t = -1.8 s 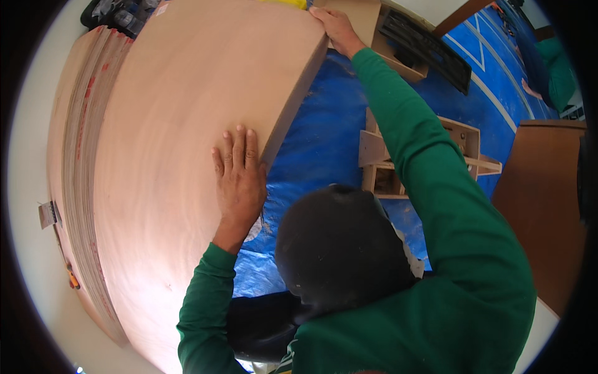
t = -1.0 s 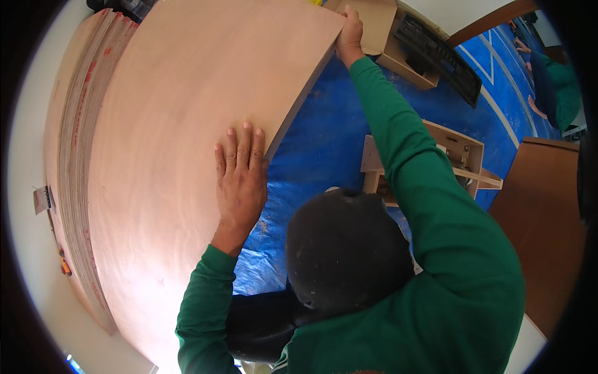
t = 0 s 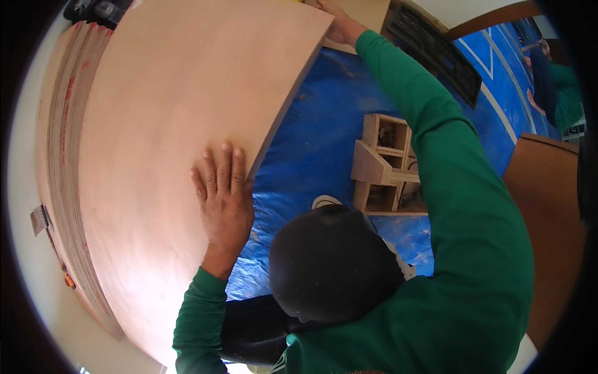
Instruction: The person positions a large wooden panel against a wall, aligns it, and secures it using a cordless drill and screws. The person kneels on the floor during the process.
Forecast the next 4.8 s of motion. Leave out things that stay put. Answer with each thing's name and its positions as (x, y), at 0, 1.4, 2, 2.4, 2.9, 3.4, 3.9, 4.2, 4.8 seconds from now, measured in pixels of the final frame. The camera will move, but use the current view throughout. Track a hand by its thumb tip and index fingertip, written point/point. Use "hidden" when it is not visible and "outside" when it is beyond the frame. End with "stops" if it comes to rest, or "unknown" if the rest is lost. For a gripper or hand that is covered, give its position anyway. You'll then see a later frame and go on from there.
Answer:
large plywood panel with white sticker: (168, 164) (156, 157) (156, 157) (156, 157) (156, 157) (156, 157) (146, 147) (143, 150) (141, 153)
left hand: (244, 183)/(237, 149) (277, 121)/(262, 78) (303, 73)/(290, 30) (302, 73)/(288, 32) (302, 71)/(287, 30) (301, 72)/(288, 30) (319, 51)/(309, 20) (322, 37)/(310, 28) (322, 36)/(310, 33)
right hand: outside/(303, 7) (359, 77)/(377, 85) (362, 117)/(372, 107) outside outside (325, 11)/(311, 24) (366, 84)/(371, 80) (359, 95)/(361, 84) (362, 96)/(364, 87)

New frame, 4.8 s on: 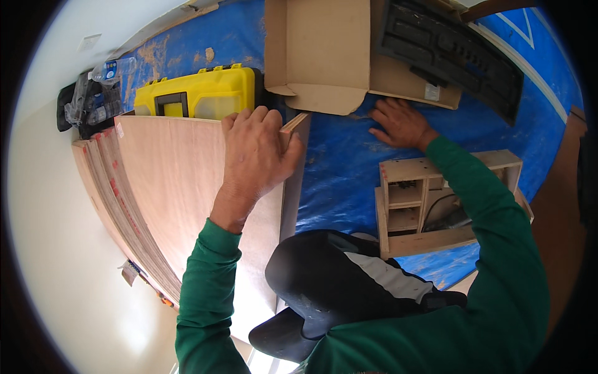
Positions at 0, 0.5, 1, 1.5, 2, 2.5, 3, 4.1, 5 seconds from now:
large plywood panel with white sticker: (201, 220) (191, 267) (131, 311) stops
left hand: (291, 134)/(277, 136) (303, 115)/(294, 108) (261, 270)/(240, 252) (268, 300)/(253, 293) (305, 371)/(309, 363) outside (324, 373)/(328, 365) outside (172, 303)/(183, 302)
right hand: (375, 131)/(376, 117) (379, 110)/(378, 92) (383, 93)/(379, 72) (307, 340)/(310, 327) (301, 371)/(304, 360) (265, 369)/(274, 365) (190, 370)/(195, 368) (120, 268)/(121, 262) (86, 297)/(87, 294)

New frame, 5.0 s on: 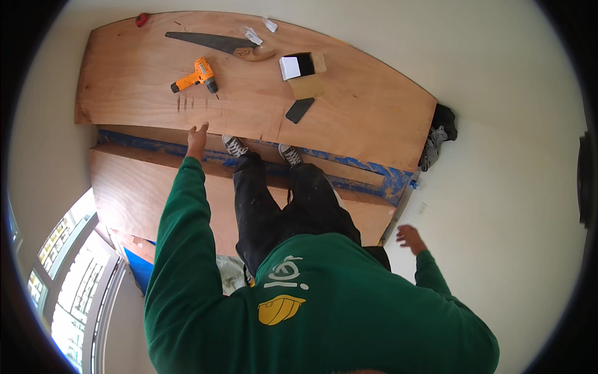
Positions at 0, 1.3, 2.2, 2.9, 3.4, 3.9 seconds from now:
orange cordless drill: (202, 73) (301, 220) (353, 248) (357, 262) (319, 294) (303, 277)
left hand: (206, 122)/(196, 127) (282, 214)/(290, 211) (196, 119)/(193, 120) (299, 97)/(293, 93) (284, 63)/(281, 55) (281, 59)/(283, 52)
right hand: (400, 228)/(397, 228) (312, 214)/(309, 189) (352, 257)/(355, 249) (352, 265)/(354, 262) (313, 297)/(313, 293) (311, 277)/(309, 275)

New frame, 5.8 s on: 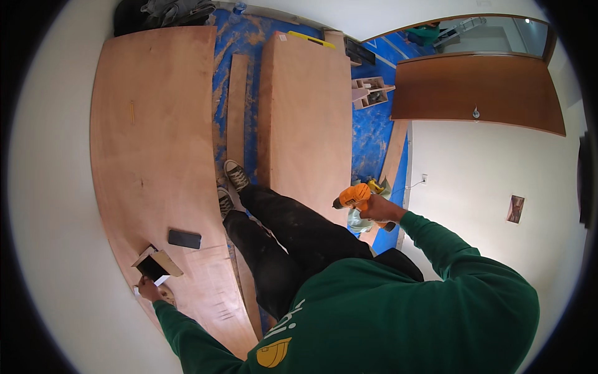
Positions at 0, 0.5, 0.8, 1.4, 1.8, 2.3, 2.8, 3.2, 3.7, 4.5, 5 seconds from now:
orange cordless drill: (357, 197) (351, 201) (345, 213) (335, 218) (323, 221) (337, 222) (336, 217) (340, 204) (355, 191) (343, 198) (340, 195)
handful of black screws: hidden (181, 263) hidden hidden hidden hidden (202, 265) (194, 272) hidden hidden hidden
left hand: (144, 274)/(141, 273) (179, 257)/(184, 257) (276, 262)/(269, 279) (294, 271)/(294, 272) (318, 233)/(312, 233) (251, 203)/(270, 223) (192, 255)/(206, 255) (181, 264)/(186, 264) (160, 271)/(175, 270) (161, 262)/(173, 265) (170, 282)/(177, 292)
right hand: (361, 215)/(359, 210) (351, 221)/(347, 215) (341, 231)/(339, 222) (330, 235)/(328, 227) (320, 234)/(316, 230) (332, 236)/(331, 235) (335, 234)/(332, 231) (341, 222)/(338, 218) (359, 208)/(356, 203) (350, 216)/(346, 210) (346, 214)/(343, 208)

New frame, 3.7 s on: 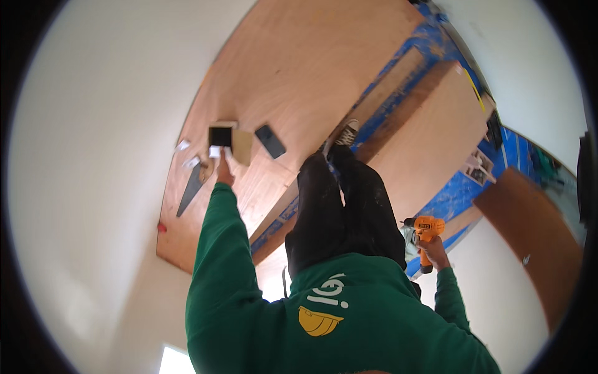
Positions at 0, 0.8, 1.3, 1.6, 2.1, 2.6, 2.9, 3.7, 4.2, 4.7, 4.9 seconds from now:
orange cordless drill: (427, 229) (416, 226) (417, 222) (420, 225) (413, 225) (402, 230) (388, 233) (372, 235) (397, 167) (395, 159) (399, 162)
small cardboard box of screws: (221, 139) (219, 139) (218, 143) (217, 142) (215, 141) (266, 115) (357, 91) (431, 136) (433, 145) stops
left hand: (220, 148)/(230, 159) (230, 143)/(236, 154) (219, 165)/(215, 176) (207, 150)/(200, 148) (200, 154)/(199, 157) (244, 128)/(241, 131) (328, 89)/(321, 89) (416, 124)/(411, 120) (412, 110)/(407, 107) (449, 5)/(442, 6) (444, 2)/(443, 5)
right hand: (419, 244)/(419, 238) (410, 243)/(409, 237) (410, 239)/(410, 232) (412, 241)/(412, 233) (406, 241)/(406, 234) (395, 244)/(394, 242) (382, 245)/(380, 243) (367, 232)/(363, 231) (400, 155)/(391, 155) (392, 148)/(388, 150) (396, 148)/(393, 151)

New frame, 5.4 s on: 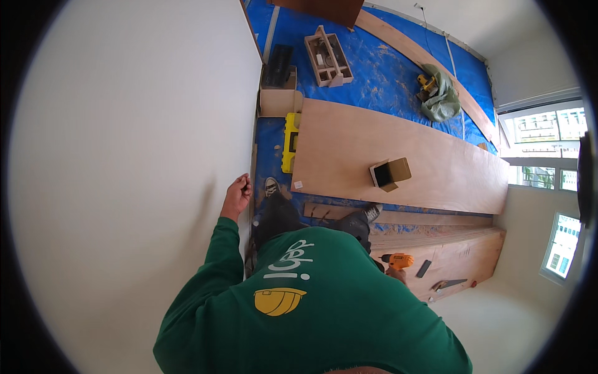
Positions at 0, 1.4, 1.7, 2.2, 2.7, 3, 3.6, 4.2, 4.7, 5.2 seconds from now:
orange cordless drill: (399, 262) (358, 173) (343, 133) (326, 112) (325, 112) (325, 113) (326, 113) (322, 103) stops
handful of black screws: (246, 188) (285, 93) (293, 109) (299, 106) (309, 108) (310, 108) (311, 108) stops
left hand: (244, 179)/(247, 176) (290, 88)/(292, 90) (299, 101)/(299, 103) (301, 99)/(304, 102) (308, 102)/(310, 104) (309, 102)/(311, 104) (310, 102)/(312, 104) (313, 105)/(314, 104) stops
right hand: (389, 268)/(390, 266) (335, 173)/(343, 172) (322, 131)/(327, 130) (313, 115)/(315, 115) (313, 115)/(315, 115) (314, 116)/(315, 116) (316, 116)/(318, 116) (315, 106)/(317, 108) stops

